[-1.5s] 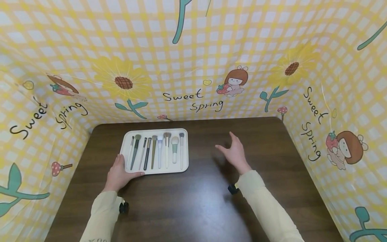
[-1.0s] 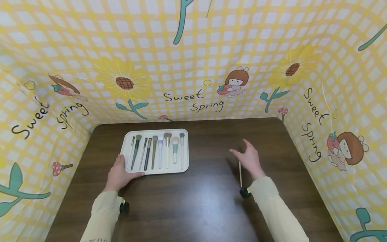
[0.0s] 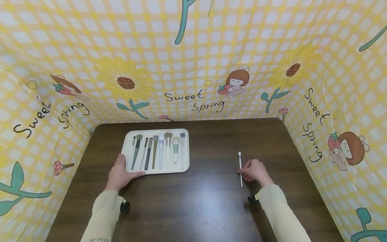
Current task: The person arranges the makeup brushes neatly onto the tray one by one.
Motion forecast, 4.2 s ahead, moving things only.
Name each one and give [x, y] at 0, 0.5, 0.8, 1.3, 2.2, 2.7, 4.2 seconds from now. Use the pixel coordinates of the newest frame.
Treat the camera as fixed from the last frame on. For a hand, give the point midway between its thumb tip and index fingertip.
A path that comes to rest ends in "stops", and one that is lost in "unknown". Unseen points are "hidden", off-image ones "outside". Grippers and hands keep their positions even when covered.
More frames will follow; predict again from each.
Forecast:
slim white brush with pale tip: [241, 169] [240, 169] [241, 169] [241, 168] [232, 153] [218, 147] [182, 145]
right hand: [234, 172] [233, 173] [234, 173] [233, 171] [228, 161] [214, 157] [185, 162]

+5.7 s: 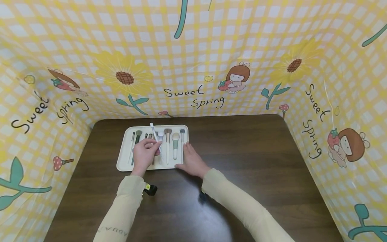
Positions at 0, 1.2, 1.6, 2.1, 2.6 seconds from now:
slim white brush with pale tip: [155, 138] [124, 140] [126, 143] [128, 147] [126, 148]
left hand: [153, 142] [119, 141] [120, 143] stops

